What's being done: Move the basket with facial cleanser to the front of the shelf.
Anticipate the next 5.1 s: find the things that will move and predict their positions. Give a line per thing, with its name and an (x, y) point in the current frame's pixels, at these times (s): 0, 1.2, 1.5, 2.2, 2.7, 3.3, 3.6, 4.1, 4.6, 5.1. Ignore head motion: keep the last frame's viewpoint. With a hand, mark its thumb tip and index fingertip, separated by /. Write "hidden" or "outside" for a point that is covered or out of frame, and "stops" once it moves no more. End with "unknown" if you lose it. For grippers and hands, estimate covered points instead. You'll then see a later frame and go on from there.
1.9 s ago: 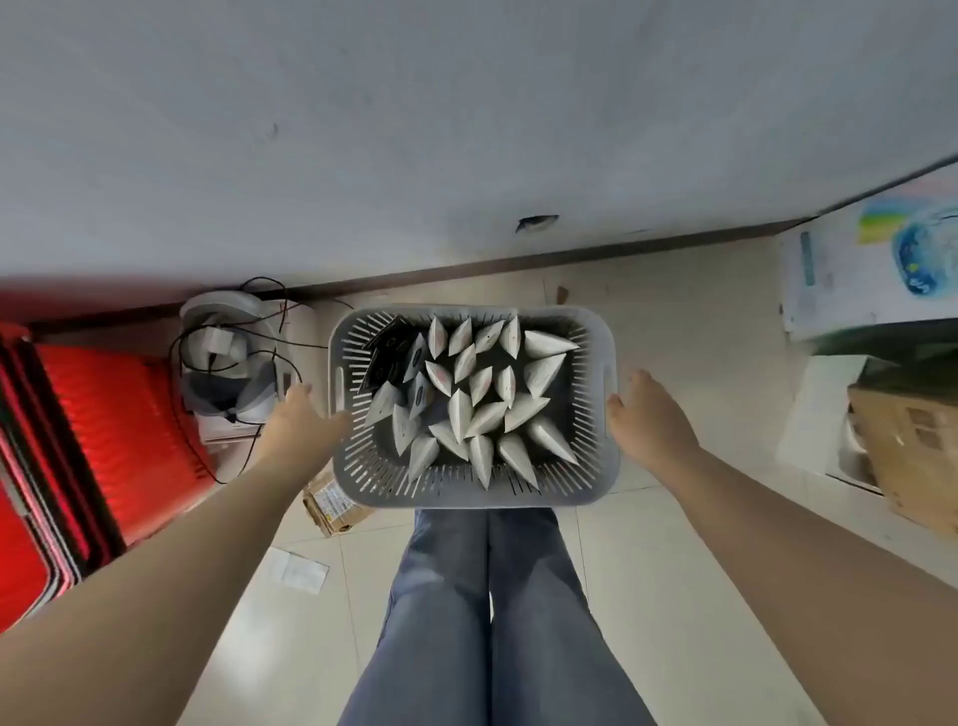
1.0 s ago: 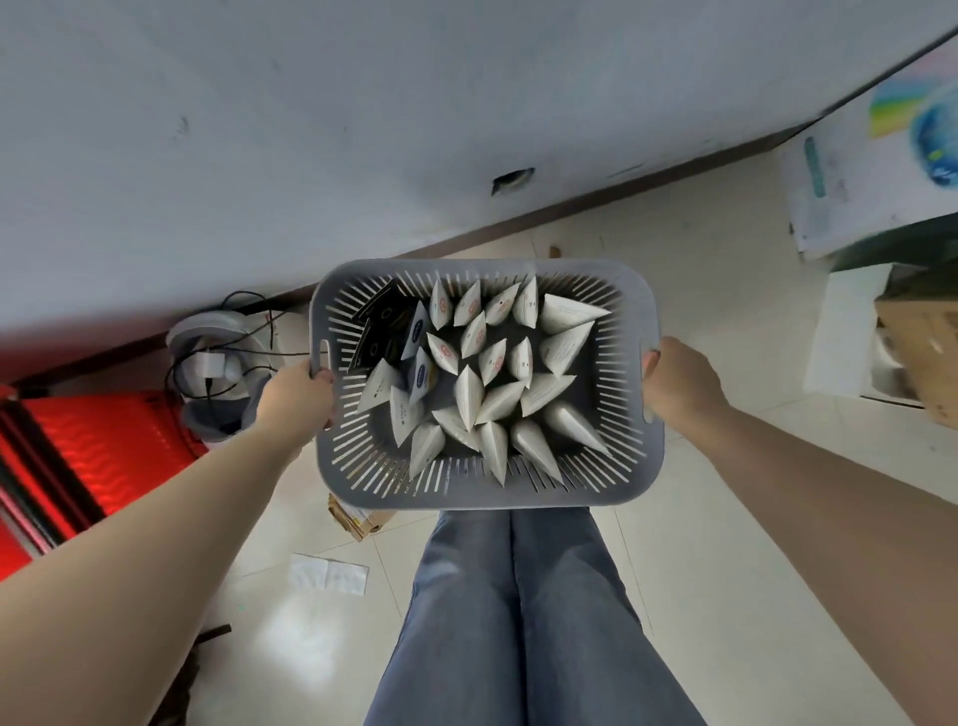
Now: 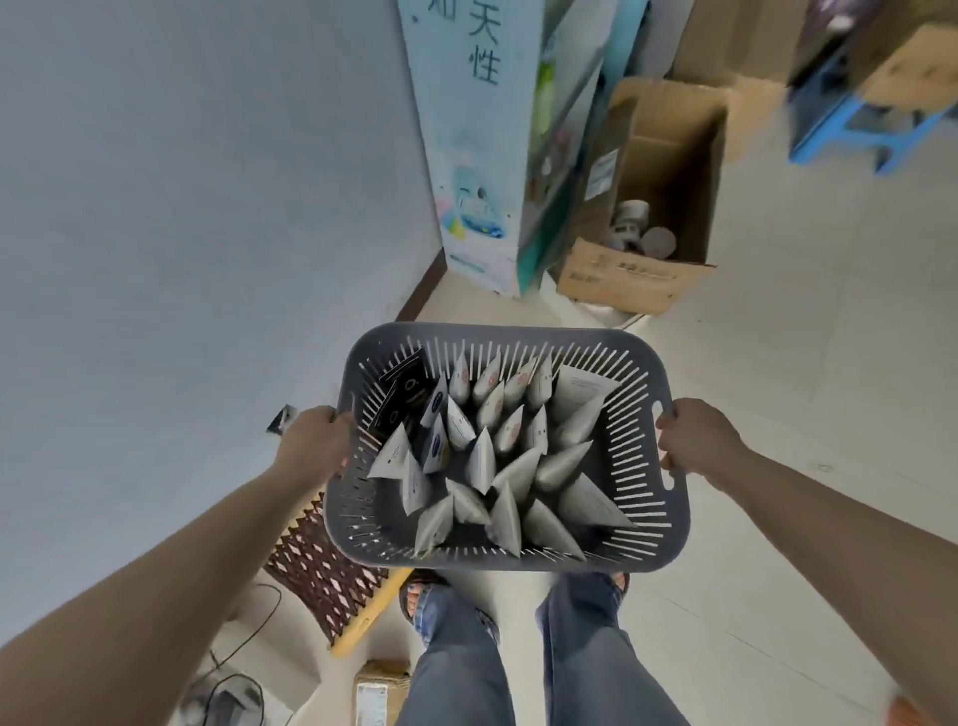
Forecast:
gray plastic basket: (506, 448) outside outside outside outside outside outside outside outside outside
black cleanser tube with purple stripe: (407, 401) outside outside outside outside outside outside outside outside outside
black cleanser tube with red stripe: (397, 383) outside outside outside outside outside outside outside outside outside
blue and yellow Nivea tube: (436, 445) outside outside outside outside outside outside outside outside outside
blue and yellow Nivea tube: (436, 401) outside outside outside outside outside outside outside outside outside
white cleanser tube: (415, 484) outside outside outside outside outside outside outside outside outside
white cleanser tube: (391, 455) (903, 134) outside outside outside outside outside outside outside outside
left hand: (345, 418)/(351, 446) (919, 64)/(920, 69) outside outside outside outside outside outside outside outside
right hand: (669, 443)/(659, 442) outside outside outside outside outside outside outside outside outside

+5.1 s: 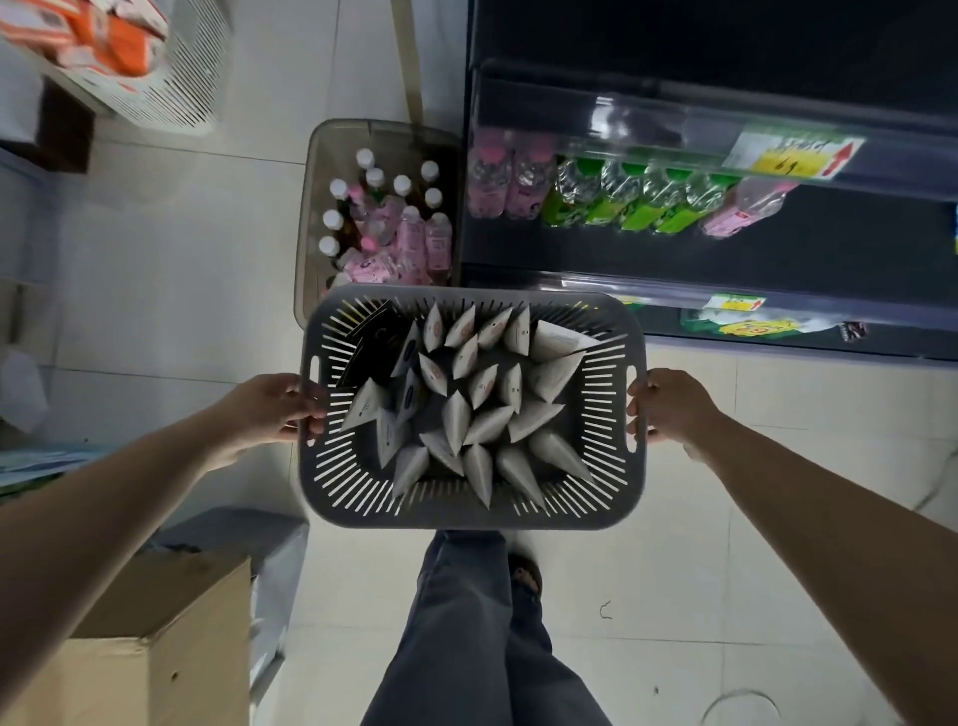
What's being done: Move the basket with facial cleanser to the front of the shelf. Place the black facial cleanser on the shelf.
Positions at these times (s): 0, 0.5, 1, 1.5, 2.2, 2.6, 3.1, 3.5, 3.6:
black cleanser tube with purple stripe: (382, 352) (372, 348) (349, 358) hidden hidden (255, 293) hidden hidden hidden
black cleanser tube with red stripe: (368, 340) (357, 336) (342, 338) (347, 337) (357, 337) (385, 263) hidden hidden hidden
white cleanser tube: (389, 436) (378, 439) hidden hidden hidden (353, 545) hidden hidden hidden
left hand: (312, 411)/(325, 406) (314, 414)/(315, 401) (346, 394)/(327, 369) (350, 371)/(353, 355) (305, 379)/(312, 354) (158, 267)/(181, 221) unknown
right hand: (647, 399)/(632, 401) (640, 381)/(632, 376) (406, 338)/(387, 326) (364, 323)/(354, 327) (376, 299)/(365, 310) (420, 146)/(388, 179) unknown

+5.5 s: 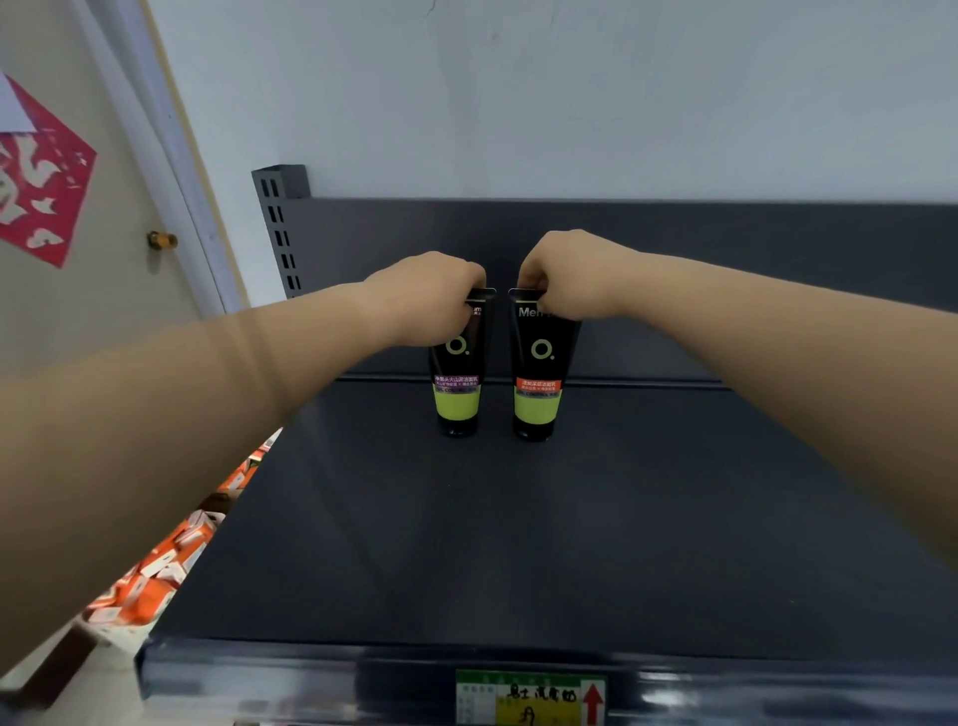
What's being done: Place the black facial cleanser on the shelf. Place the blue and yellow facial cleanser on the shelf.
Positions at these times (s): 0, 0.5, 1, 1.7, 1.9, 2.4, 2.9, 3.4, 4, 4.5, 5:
black cleanser tube with purple stripe: (458, 364) (462, 332) stops
black cleanser tube with red stripe: (540, 365) (525, 326) stops
left hand: (461, 298)/(470, 301) (404, 298)/(408, 263) (73, 455)/(41, 367) outside outside outside outside outside outside outside outside
right hand: (548, 296)/(524, 302) (457, 295)/(447, 239) (99, 448)/(92, 337) outside outside outside outside outside outside outside outside

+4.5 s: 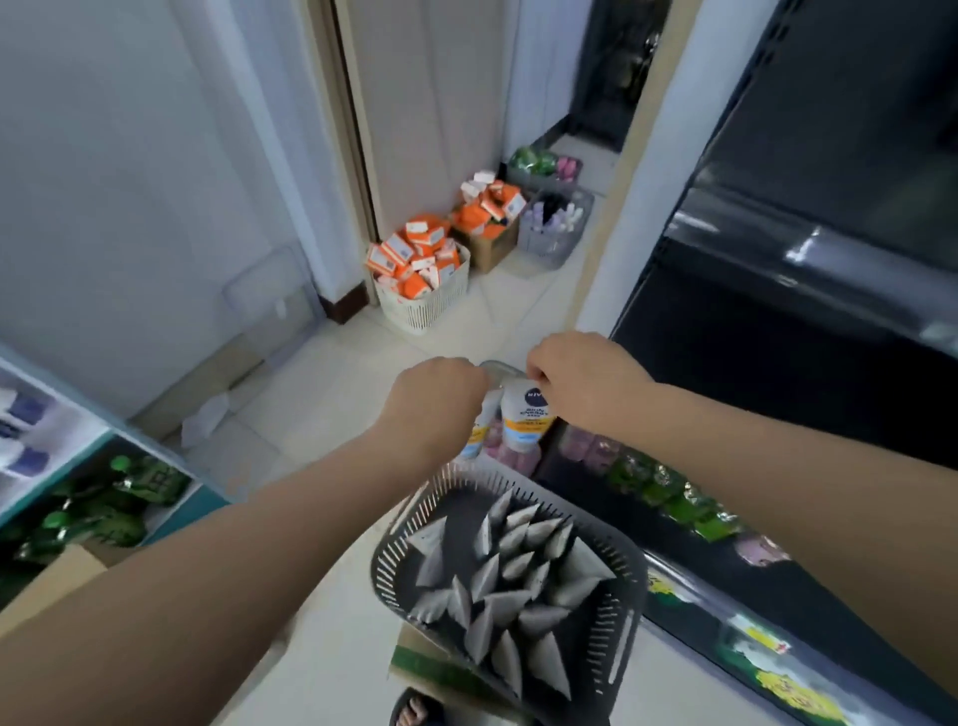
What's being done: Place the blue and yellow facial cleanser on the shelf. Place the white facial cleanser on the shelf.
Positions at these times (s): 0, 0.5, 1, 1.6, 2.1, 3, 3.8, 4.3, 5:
blue and yellow Nivea tube: (479, 424) (627, 277) outside outside outside outside outside outside outside
blue and yellow Nivea tube: (524, 413) (736, 296) outside outside outside outside outside outside outside
left hand: (455, 387)/(466, 395) (614, 178)/(621, 190) outside outside outside outside outside outside (573, 124)/outside
right hand: (546, 373)/(534, 374) (849, 176)/(798, 191) outside outside outside outside outside outside (604, 116)/(581, 22)

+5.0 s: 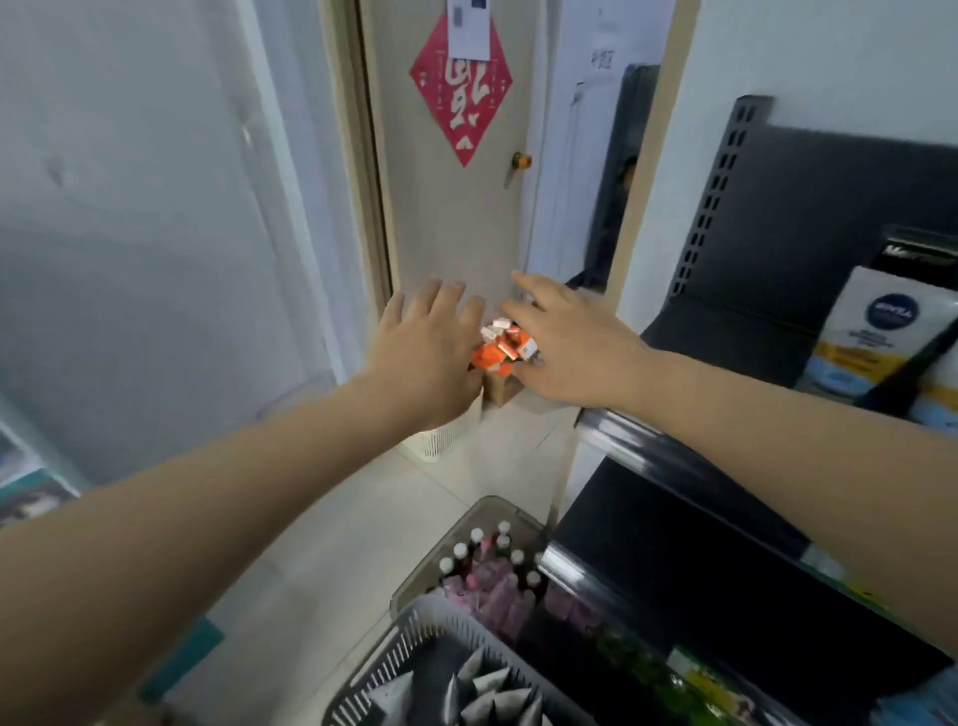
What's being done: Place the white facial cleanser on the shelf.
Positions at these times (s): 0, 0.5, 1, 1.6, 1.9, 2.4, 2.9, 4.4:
white cleanser tube: hidden outside (380, 716) (394, 709) (395, 709) (395, 705) (389, 682) hidden
white cleanser tube: (392, 698) (392, 698) (392, 698) (389, 690) (388, 691) (398, 679) (412, 663) hidden
left hand: (485, 366)/(477, 291) (379, 546)/(365, 485) (369, 690)/(366, 668) outside/(378, 725) outside (363, 722)/(378, 715) (364, 674)/(378, 665) unknown
right hand: (506, 363)/(495, 301) (405, 556)/(379, 496) (401, 679)/(382, 644) (405, 677)/(401, 677) (410, 676)/(405, 681) (413, 664)/(416, 663) (430, 630)/(429, 634) unknown

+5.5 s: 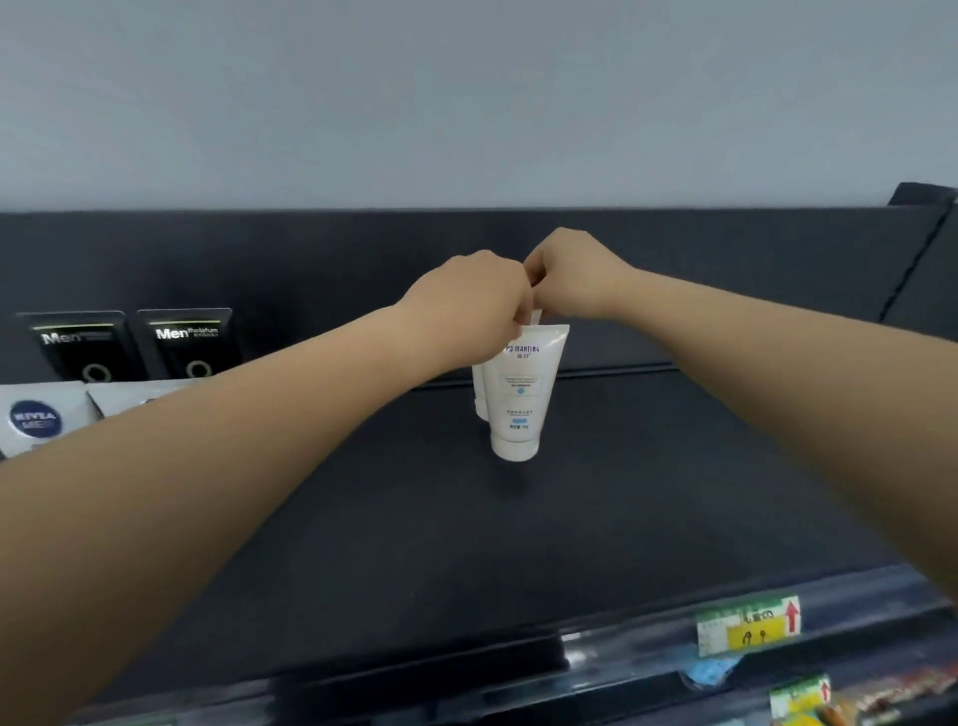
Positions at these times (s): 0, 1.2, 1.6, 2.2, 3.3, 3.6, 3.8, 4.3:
left hand: (512, 313)/(527, 316) (501, 310)/(509, 319) (503, 319)/(512, 324) (499, 381)/(492, 334) outside outside outside outside
right hand: (529, 303)/(531, 310) (525, 308)/(523, 318) (529, 307)/(526, 317) (526, 342)/(518, 288) outside outside outside outside

